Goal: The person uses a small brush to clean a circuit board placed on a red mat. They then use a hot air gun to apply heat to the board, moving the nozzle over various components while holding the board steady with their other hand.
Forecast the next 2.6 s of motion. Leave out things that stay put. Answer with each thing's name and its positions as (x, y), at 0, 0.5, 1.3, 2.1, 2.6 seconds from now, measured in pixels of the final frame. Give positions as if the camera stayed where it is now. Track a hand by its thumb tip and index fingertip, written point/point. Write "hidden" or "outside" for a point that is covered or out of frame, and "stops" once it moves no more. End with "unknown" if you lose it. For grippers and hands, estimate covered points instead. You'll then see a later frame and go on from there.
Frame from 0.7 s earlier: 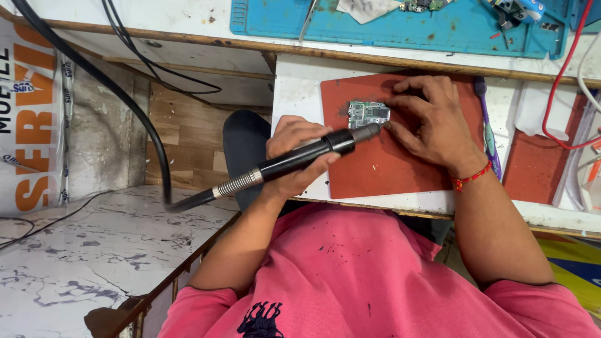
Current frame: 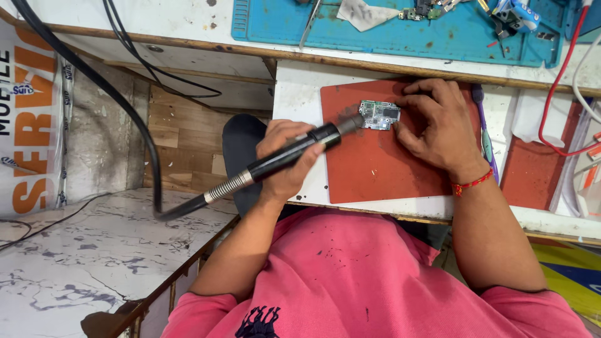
black hot air gun: (286, 158) (287, 155) (287, 155) (297, 161) (299, 164)
left hand: (322, 146)/(310, 131) (323, 143)/(312, 132) (327, 145)/(313, 132) (337, 156)/(326, 137) (339, 164)/(330, 142)

